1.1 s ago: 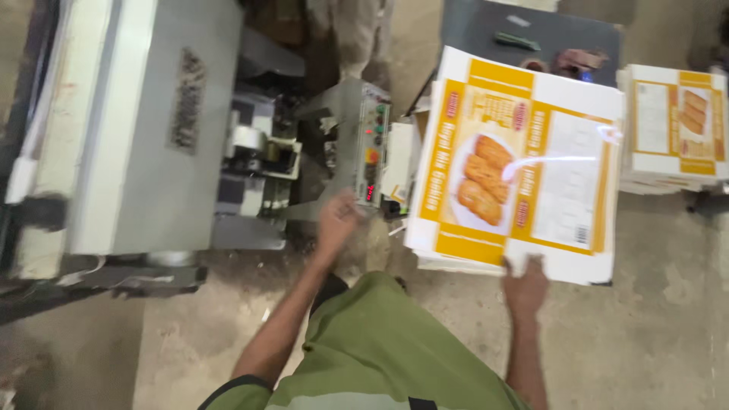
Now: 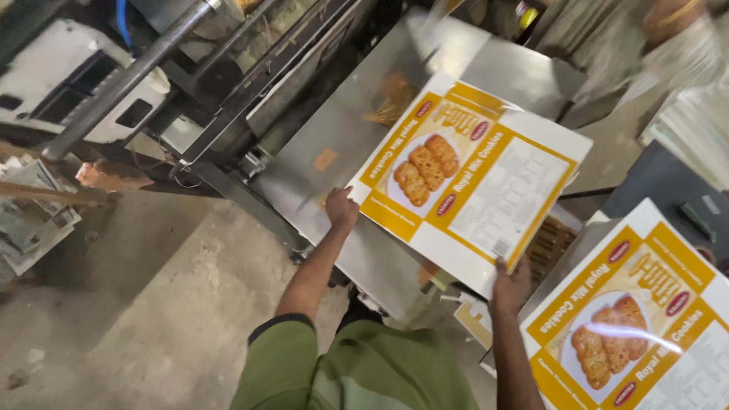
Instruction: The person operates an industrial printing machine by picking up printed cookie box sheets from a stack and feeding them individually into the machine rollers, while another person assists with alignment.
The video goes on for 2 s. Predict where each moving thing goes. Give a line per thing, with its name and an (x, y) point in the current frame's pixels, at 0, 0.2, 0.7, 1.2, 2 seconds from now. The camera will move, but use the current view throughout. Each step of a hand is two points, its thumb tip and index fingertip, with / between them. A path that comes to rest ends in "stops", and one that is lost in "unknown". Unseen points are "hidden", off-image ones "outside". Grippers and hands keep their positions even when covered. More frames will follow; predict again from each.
yellow and white printed cookie box sheet: (469, 184) (453, 171) (402, 122) stops
yellow and white printed cookie box sheet: (644, 342) (644, 342) (644, 342) (661, 322) (526, 173)
left hand: (352, 196)/(353, 181) (345, 196)/(342, 182) (310, 160)/(311, 148) (542, 316)/(539, 287) (396, 192)/(396, 171)
right hand: (501, 258)/(520, 248) (483, 257)/(498, 251) (534, 281)/(543, 267) (608, 396)/outside (582, 290)/(591, 281)

